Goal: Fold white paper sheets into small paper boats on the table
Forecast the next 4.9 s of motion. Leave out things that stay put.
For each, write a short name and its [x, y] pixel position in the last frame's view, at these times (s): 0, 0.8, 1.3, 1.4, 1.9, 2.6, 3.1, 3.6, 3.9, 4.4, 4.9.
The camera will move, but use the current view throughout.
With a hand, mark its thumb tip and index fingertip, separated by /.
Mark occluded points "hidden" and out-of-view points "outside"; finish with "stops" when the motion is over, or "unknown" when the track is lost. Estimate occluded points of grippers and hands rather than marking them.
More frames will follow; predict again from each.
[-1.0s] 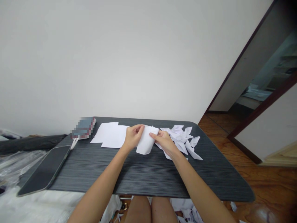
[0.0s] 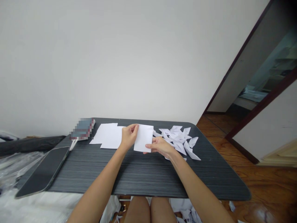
white paper sheet: [144, 138] [146, 142] [143, 147] [143, 150] [149, 134] [154, 135] [154, 135] [154, 136] [156, 145] [156, 146] [153, 143]
left hand: [139, 126]/[141, 128] [151, 137]/[155, 137] [138, 128]/[140, 128] [148, 141]/[150, 140] [145, 128]/[144, 130] [145, 127]/[151, 134] [149, 133]/[150, 137] [150, 134]/[151, 137] [154, 141]/[154, 147] [153, 142]/[152, 148] [150, 133]/[150, 140]
right hand: [146, 146]/[145, 145] [153, 138]/[150, 143] [153, 140]/[153, 146] [152, 140]/[151, 146] [152, 135]/[150, 129] [159, 134]/[153, 131] [160, 135]/[154, 134] [162, 135]/[155, 137] [155, 136]/[152, 137] stops

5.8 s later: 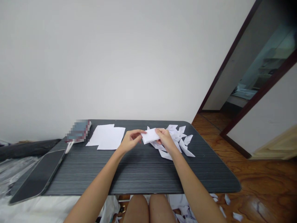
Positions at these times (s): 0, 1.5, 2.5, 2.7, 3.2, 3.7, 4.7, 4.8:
white paper sheet: [151, 136] [144, 135] [148, 135] [148, 135] [150, 134] [151, 135] [150, 137] [151, 137]
left hand: [144, 136]/[147, 134] [139, 130]/[139, 131] [141, 132]/[143, 128] [141, 133]/[143, 132] [144, 135]/[147, 134] [145, 134]/[144, 133] [147, 135]/[146, 128] [147, 135]/[147, 129]
right hand: [154, 129]/[155, 135] [144, 144]/[141, 135] [149, 138]/[145, 130] [148, 139]/[144, 133] [151, 133]/[150, 134] [153, 132]/[154, 133] [151, 135]/[155, 122] [150, 136]/[156, 121]

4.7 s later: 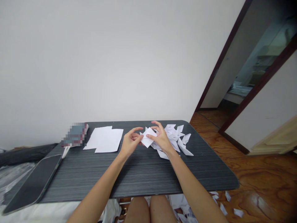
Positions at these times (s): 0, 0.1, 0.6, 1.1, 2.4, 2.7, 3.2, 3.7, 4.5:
white paper sheet: [148, 138] [148, 138] [150, 136] [147, 136] [149, 143] [149, 143] [147, 145] [140, 152] [137, 166]
left hand: [144, 136]/[144, 129] [145, 136]/[144, 129] [139, 136]/[145, 135] [138, 136]/[139, 141] [143, 138]/[143, 142] [144, 140]/[144, 144] [144, 139]/[144, 144] [132, 149]/[136, 145] [136, 155]/[133, 155]
right hand: [148, 136]/[152, 123] [148, 137]/[153, 121] [153, 137]/[149, 126] [154, 135]/[150, 130] [150, 142]/[145, 144] [146, 142]/[143, 138] [145, 141]/[142, 146] [140, 147]/[137, 145] [136, 160]/[138, 158]

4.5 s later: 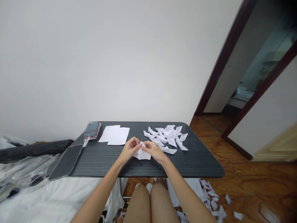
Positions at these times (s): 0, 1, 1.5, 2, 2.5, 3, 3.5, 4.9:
left hand: [142, 144]/[139, 145] [143, 158]/[144, 158] [137, 152]/[140, 154] [134, 155]/[140, 155] [135, 154]/[138, 151] [137, 159]/[138, 160] [137, 156]/[138, 154] [139, 148]/[141, 150]
right hand: [141, 147]/[143, 147] [145, 159]/[142, 157] [145, 152]/[146, 154] [148, 157]/[142, 157] [142, 155]/[144, 151] [147, 158]/[145, 160] [148, 156]/[147, 154] [150, 147]/[148, 145]

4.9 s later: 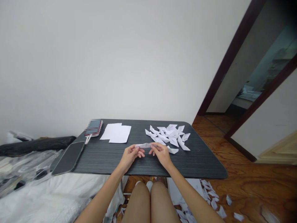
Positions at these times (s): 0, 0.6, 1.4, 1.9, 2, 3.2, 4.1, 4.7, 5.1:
white paper sheet: [144, 146] [144, 147] [144, 151] [146, 156] [145, 156] [145, 152] [141, 146] [141, 144] [140, 140]
left hand: [140, 147]/[142, 148] [138, 148]/[141, 148] [137, 152]/[139, 150] [139, 154]/[139, 153] [139, 153]/[138, 153] [136, 155]/[137, 156] [143, 152]/[139, 155] [143, 149]/[139, 147] [139, 144]/[138, 146]
right hand: [152, 146]/[150, 144] [152, 148]/[150, 149] [154, 149]/[151, 146] [153, 152]/[151, 152] [154, 152]/[151, 152] [154, 154]/[153, 156] [151, 151]/[151, 156] [146, 147]/[143, 149] [141, 143]/[141, 146]

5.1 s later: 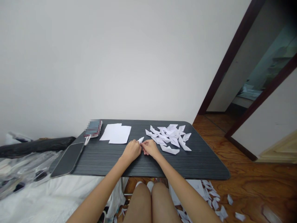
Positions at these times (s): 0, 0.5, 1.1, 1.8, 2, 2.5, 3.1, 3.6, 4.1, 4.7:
white paper sheet: [141, 141] [139, 137] [148, 131] [149, 133] [151, 135] [154, 138] [150, 137] [150, 136] [148, 137] [145, 152]
left hand: [139, 145]/[138, 147] [139, 143]/[139, 144] [145, 130]/[147, 128] [149, 135]/[146, 130] [150, 137]/[148, 130] [153, 140]/[152, 135] [150, 135]/[150, 136] [150, 133]/[149, 129] [148, 139]/[149, 136] [141, 153]/[144, 153]
right hand: [141, 144]/[141, 147] [139, 140]/[137, 143] [151, 130]/[148, 127] [153, 134]/[149, 130] [154, 132]/[151, 129] [154, 132]/[153, 133] [152, 135]/[153, 139] [153, 132]/[152, 137] [153, 140]/[151, 137] [149, 155]/[147, 154]

